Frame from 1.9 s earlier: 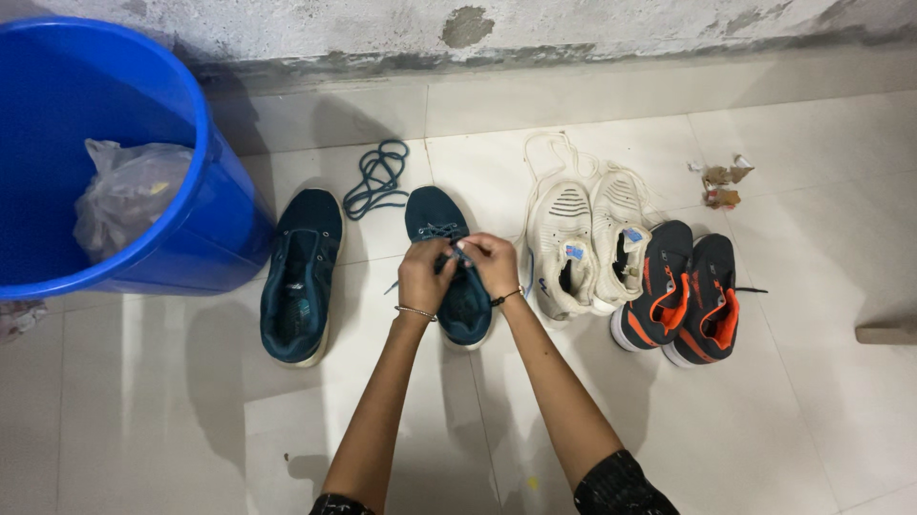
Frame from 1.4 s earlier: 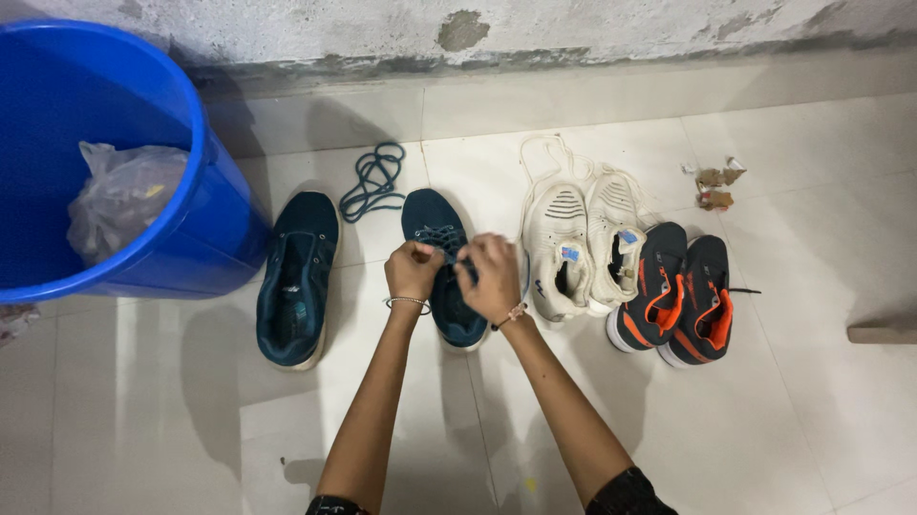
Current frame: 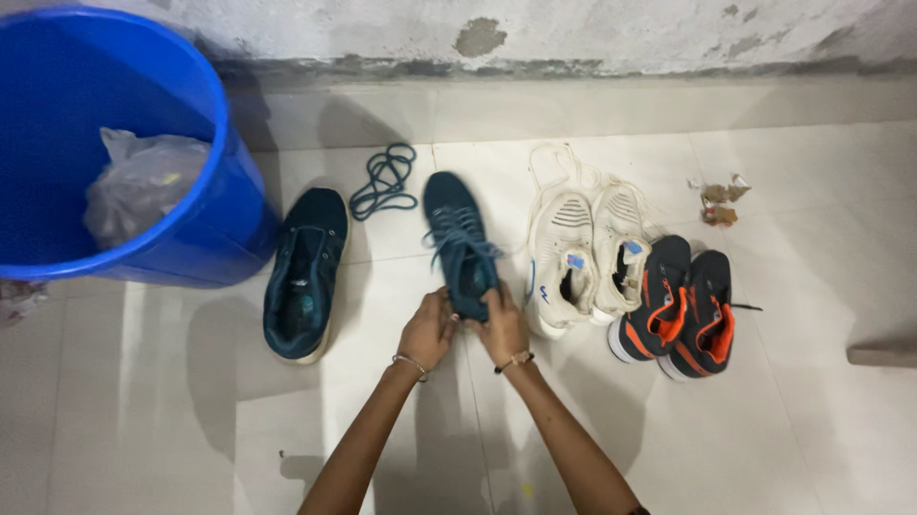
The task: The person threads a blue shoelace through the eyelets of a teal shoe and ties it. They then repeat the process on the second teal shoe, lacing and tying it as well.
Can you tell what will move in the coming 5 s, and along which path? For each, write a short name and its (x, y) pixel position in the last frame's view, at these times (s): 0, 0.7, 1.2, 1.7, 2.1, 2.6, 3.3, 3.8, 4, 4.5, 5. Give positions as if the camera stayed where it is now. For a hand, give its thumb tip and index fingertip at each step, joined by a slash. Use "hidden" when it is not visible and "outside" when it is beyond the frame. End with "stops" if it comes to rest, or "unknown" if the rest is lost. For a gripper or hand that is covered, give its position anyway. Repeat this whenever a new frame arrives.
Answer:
teal shoe: (460, 246) (499, 207) stops
teal shoe: (305, 275) (302, 273) (366, 285) (368, 303) (365, 300) (370, 302) (375, 302) (376, 304) (375, 304) (357, 312) (378, 306)
blue shoelace: (384, 180) (384, 180) (377, 171) (372, 184) (369, 184) (375, 182) (371, 180) (371, 184) (365, 187) (344, 225) (368, 232)
blue shoelace: (457, 232) (502, 185) stops
left hand: (453, 318)/(444, 288) (336, 293)/(325, 255) (365, 265)/(365, 258) (363, 302)/(359, 267) (373, 314)/(367, 279) (379, 283)/(378, 263) (378, 275)/(378, 265) (387, 260)/(370, 245) (360, 277)/(354, 275) (402, 332)/(374, 259) (376, 294)/(352, 266)
right hand: (466, 322)/(485, 294) (398, 234)/(387, 212) (440, 253)/(439, 248) (401, 256)/(399, 255) (401, 255)/(400, 253) (403, 256)/(398, 252) (388, 267)/(393, 257) (397, 260)/(400, 244) (396, 263)/(401, 232) (418, 167)/(399, 168) (398, 212)/(377, 202)

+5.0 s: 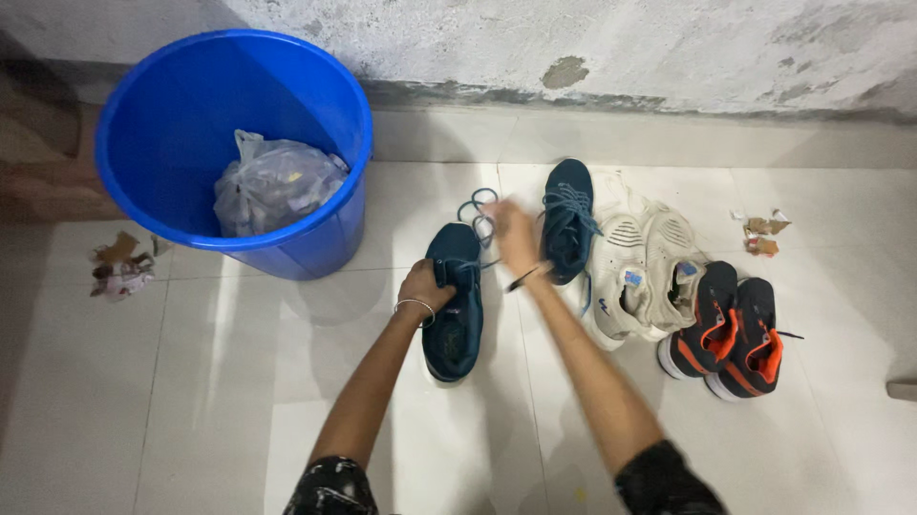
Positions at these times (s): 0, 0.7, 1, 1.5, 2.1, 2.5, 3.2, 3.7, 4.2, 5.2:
teal shoe: (453, 302) (454, 302) (452, 302) (452, 305) (453, 303) (454, 299) (468, 297) (470, 309) (469, 324) (469, 324)
blue shoelace: (481, 226) (485, 231) (484, 230) (485, 233) (487, 231) (486, 225) (494, 222) (499, 223) (458, 236) (531, 227)
left hand: (451, 291)/(429, 265) (437, 278)/(436, 261) (434, 279)/(435, 261) (434, 284)/(436, 268) (436, 284)/(435, 261) (438, 263)/(437, 260) (475, 194)/(477, 211) (484, 48)/(507, 64) (470, 80)/(487, 92) outside
right hand: (499, 214)/(481, 204) (450, 277)/(452, 274) (448, 271)/(448, 272) (451, 273)/(449, 276) (450, 271)/(458, 262) (452, 278)/(453, 255) (427, 359)/(434, 315) (467, 320)/(475, 287) (484, 284)/(475, 249) outside

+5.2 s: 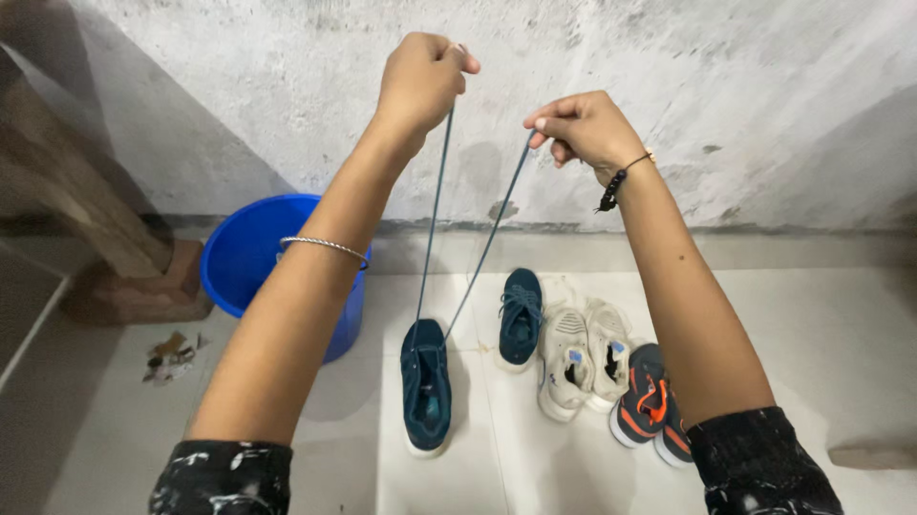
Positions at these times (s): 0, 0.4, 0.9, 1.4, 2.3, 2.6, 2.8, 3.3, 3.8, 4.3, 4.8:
teal shoe: (426, 386) (426, 386) (426, 386) (426, 386) (426, 386) (426, 386) (426, 386) (454, 405) stops
blue shoelace: (434, 293) (459, 304) (463, 273) (463, 274) (467, 331) (465, 348) (463, 359) (435, 371) (442, 372) stops
left hand: (462, 47)/(474, 73) (476, 70)/(477, 73) (493, 78)/(476, 54) (478, 71)/(478, 71) (444, 107)/(439, 115) (399, 328)/(398, 329) (430, 388)/(422, 380) (445, 405)/(437, 389) (437, 405)/(440, 390) (447, 410)/(442, 386) (454, 403)/(444, 388)
right hand: (537, 124)/(529, 125) (539, 124)/(537, 119) (515, 106)/(510, 100) (569, 11)/(567, 13) (521, 128)/(520, 133) (542, 239)/(536, 240) (504, 326)/(494, 325) (457, 387)/(455, 386) (454, 392)/(452, 391) (461, 398)/(466, 382) (460, 387)/(470, 371)

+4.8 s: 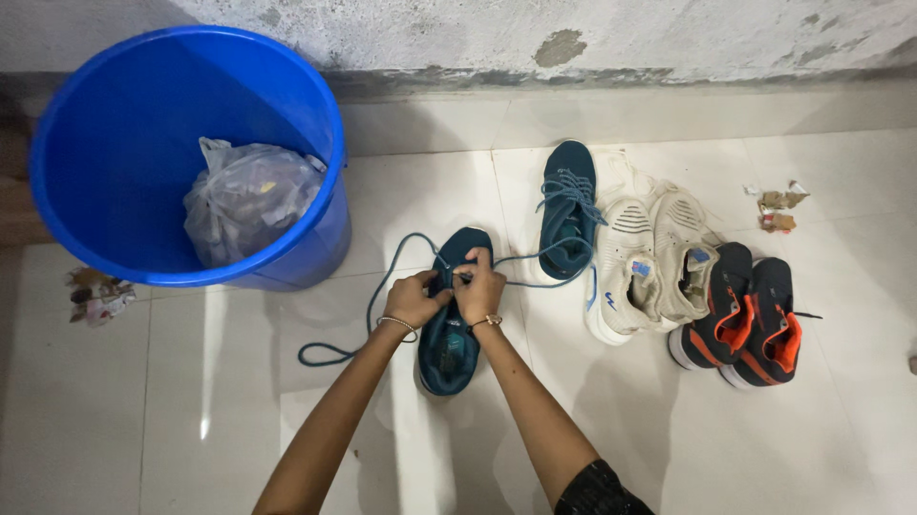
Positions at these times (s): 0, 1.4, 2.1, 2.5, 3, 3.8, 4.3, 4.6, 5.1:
blue shoelace: (436, 255) (435, 255) (457, 265) (401, 286) (395, 282) (386, 297) (386, 296) (394, 296) (410, 298)
left hand: (450, 297)/(434, 273) (440, 286)/(436, 270) (425, 255)/(428, 265) (217, 374)/(215, 373) (422, 281)/(422, 276) (375, 327)/(372, 318) (379, 308)/(364, 305) (404, 261)/(404, 269) (380, 279)/(372, 281)
right hand: (456, 274)/(470, 256) (452, 277)/(466, 255) (427, 349)/(428, 322) (434, 347)/(429, 325) (433, 349)/(433, 319) (445, 346)/(436, 323) (445, 344)/(435, 322) (419, 318)/(430, 283) (521, 288)/(517, 284)

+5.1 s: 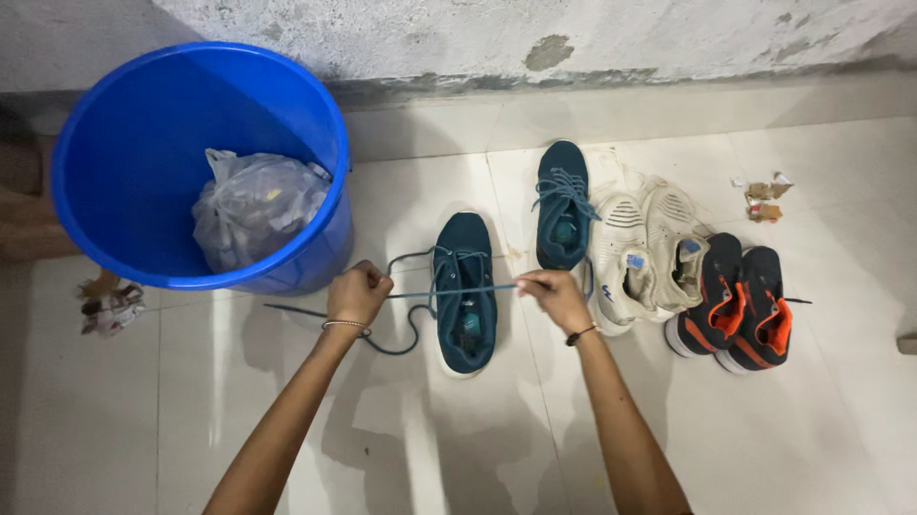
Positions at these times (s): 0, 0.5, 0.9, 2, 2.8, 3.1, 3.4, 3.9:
teal shoe: (464, 293) (464, 293) (464, 293) (479, 290) (478, 287) (483, 294) (480, 292) (476, 299)
blue shoelace: (415, 295) (393, 291) (399, 287) (410, 291) (411, 290) (402, 294) (418, 279) (481, 265)
left hand: (386, 277)/(378, 280) (485, 275)/(484, 263) (486, 260)/(488, 260) (489, 266)/(489, 266) (486, 263)/(489, 261) (488, 290)/(468, 250) (472, 305)/(448, 276) (470, 305)/(444, 268)
right hand: (523, 282)/(518, 278) (502, 266)/(504, 264) (493, 256)/(494, 252) (497, 272)/(500, 263) (500, 259)/(498, 257) (531, 248)/(528, 244) (546, 271)/(543, 263) (771, 255)/(777, 247)

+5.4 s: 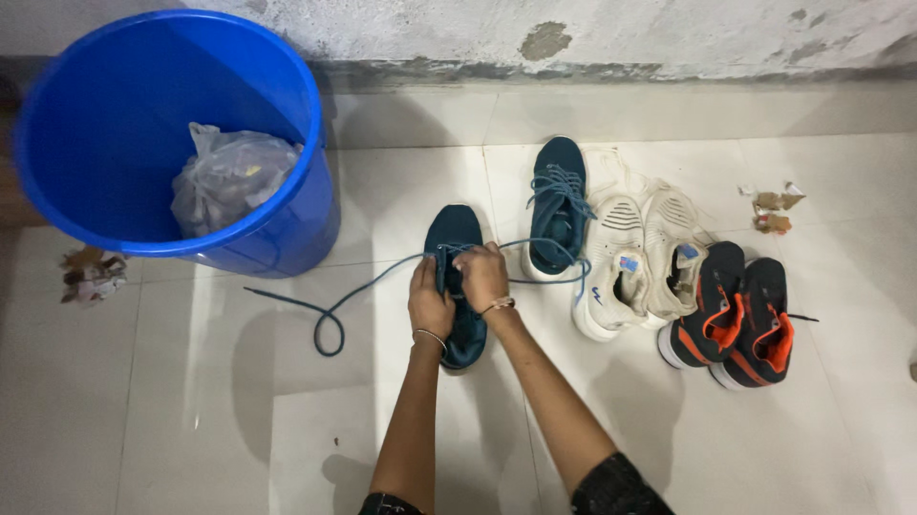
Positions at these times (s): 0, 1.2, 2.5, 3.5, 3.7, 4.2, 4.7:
blue shoelace: (423, 257) (420, 258) (414, 261) (454, 262) (440, 259) (386, 283) (417, 272)
left hand: (442, 290)/(431, 257) (431, 292)/(421, 255) (443, 285)/(418, 259) (433, 252)/(428, 244) (376, 269)/(371, 259) (302, 320)/(301, 323) (393, 277)/(396, 277)
right hand: (463, 263)/(456, 264) (444, 259)/(455, 248) (448, 266)/(448, 244) (432, 345)/(435, 299) stops

